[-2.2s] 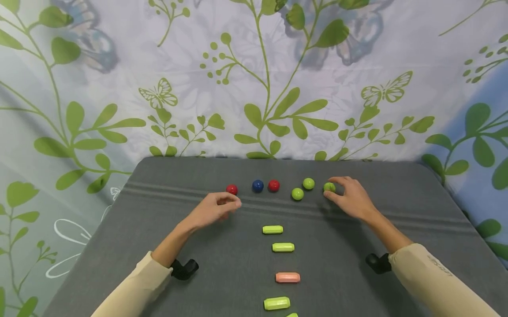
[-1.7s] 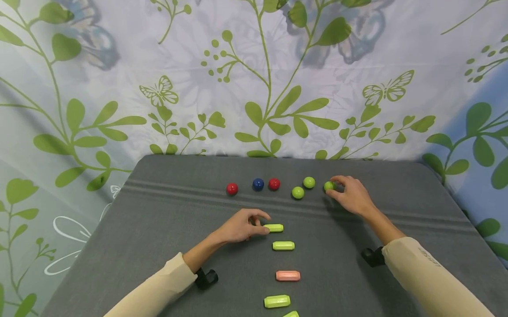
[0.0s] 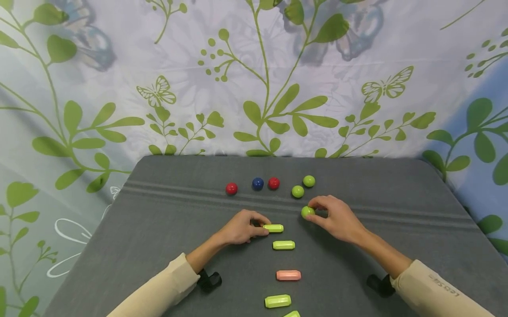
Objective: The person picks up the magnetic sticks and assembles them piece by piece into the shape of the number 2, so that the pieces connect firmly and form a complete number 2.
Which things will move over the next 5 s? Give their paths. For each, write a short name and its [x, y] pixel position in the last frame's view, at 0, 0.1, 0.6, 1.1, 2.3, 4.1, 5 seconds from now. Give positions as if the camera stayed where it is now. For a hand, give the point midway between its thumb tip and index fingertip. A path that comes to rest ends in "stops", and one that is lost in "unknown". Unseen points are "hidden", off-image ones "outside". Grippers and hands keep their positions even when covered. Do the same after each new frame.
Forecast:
lime green magnetic stick: [273, 228] [274, 228] [272, 229] [275, 223] [289, 217] stops
left hand: [273, 231] [273, 231] [273, 231] [275, 227] [288, 219] [237, 186] [241, 190]

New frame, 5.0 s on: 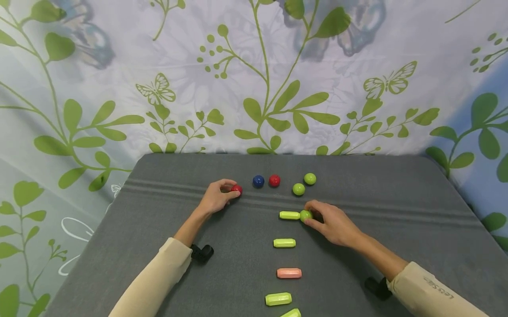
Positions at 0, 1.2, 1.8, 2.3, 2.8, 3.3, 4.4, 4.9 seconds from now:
red magnetic ball: [237, 190] [273, 214] stops
lime green magnetic stick: [284, 243] [284, 243] [284, 243] [284, 243] [284, 243] [284, 243] [290, 245] [298, 244]
left hand: [241, 189] [278, 215] stops
right hand: [308, 219] [308, 218] [308, 219] [309, 219] [310, 217] [297, 237] [292, 244] [294, 247]

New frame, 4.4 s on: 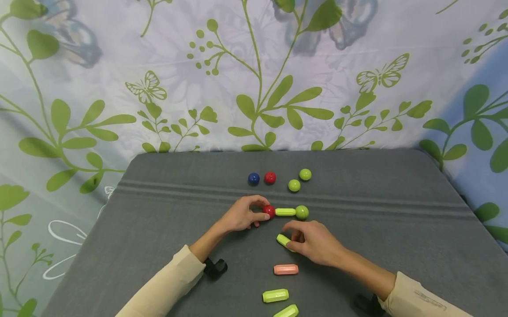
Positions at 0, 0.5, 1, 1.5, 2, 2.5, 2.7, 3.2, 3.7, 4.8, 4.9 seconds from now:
lime green magnetic stick: [286, 242] [294, 241] [298, 238] [304, 234] [305, 230] stops
right hand: [288, 241] [290, 244] [297, 239] [302, 234] [303, 231] [303, 232] [303, 231] [304, 231] [307, 221] [309, 172] [308, 172]

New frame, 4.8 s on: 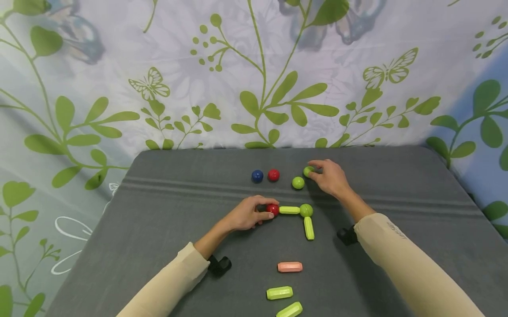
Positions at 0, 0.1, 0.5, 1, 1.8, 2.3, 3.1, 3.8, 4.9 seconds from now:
green magnetic ball: [309, 172] [308, 172] [308, 172] [310, 173] [310, 210] [307, 230] [312, 246] stops
right hand: [313, 169] [312, 170] [311, 172] [314, 172] [314, 211] [312, 231] [315, 249] [316, 249] [306, 235]

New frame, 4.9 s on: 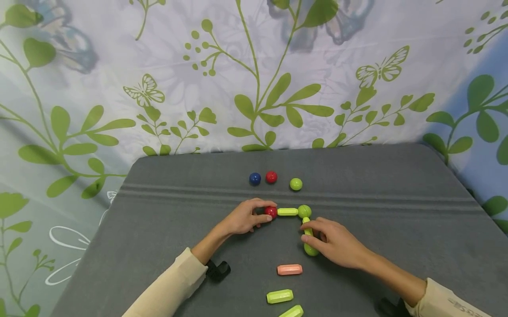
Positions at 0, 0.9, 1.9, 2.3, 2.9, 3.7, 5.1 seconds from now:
pink magnetic stick: [290, 269] [290, 269] [290, 269] [290, 269] [290, 269] [289, 269] [291, 248]
left hand: [278, 212] [277, 213] [277, 213] [274, 209] [283, 243] [291, 271] [293, 251]
right hand: [304, 237] [311, 235] [314, 250] stops

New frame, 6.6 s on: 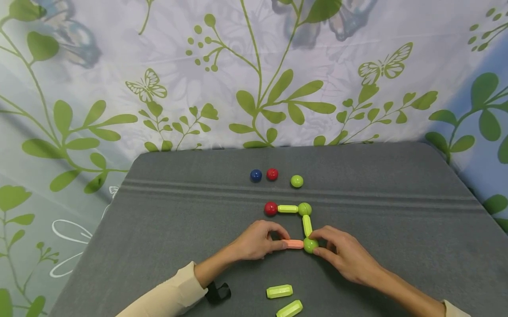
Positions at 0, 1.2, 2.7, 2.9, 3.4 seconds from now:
blue magnetic ball: [256, 175] [256, 174] [258, 182] [260, 190] [267, 222]
left hand: [293, 245] [263, 172] [262, 180] [264, 189] [270, 224]

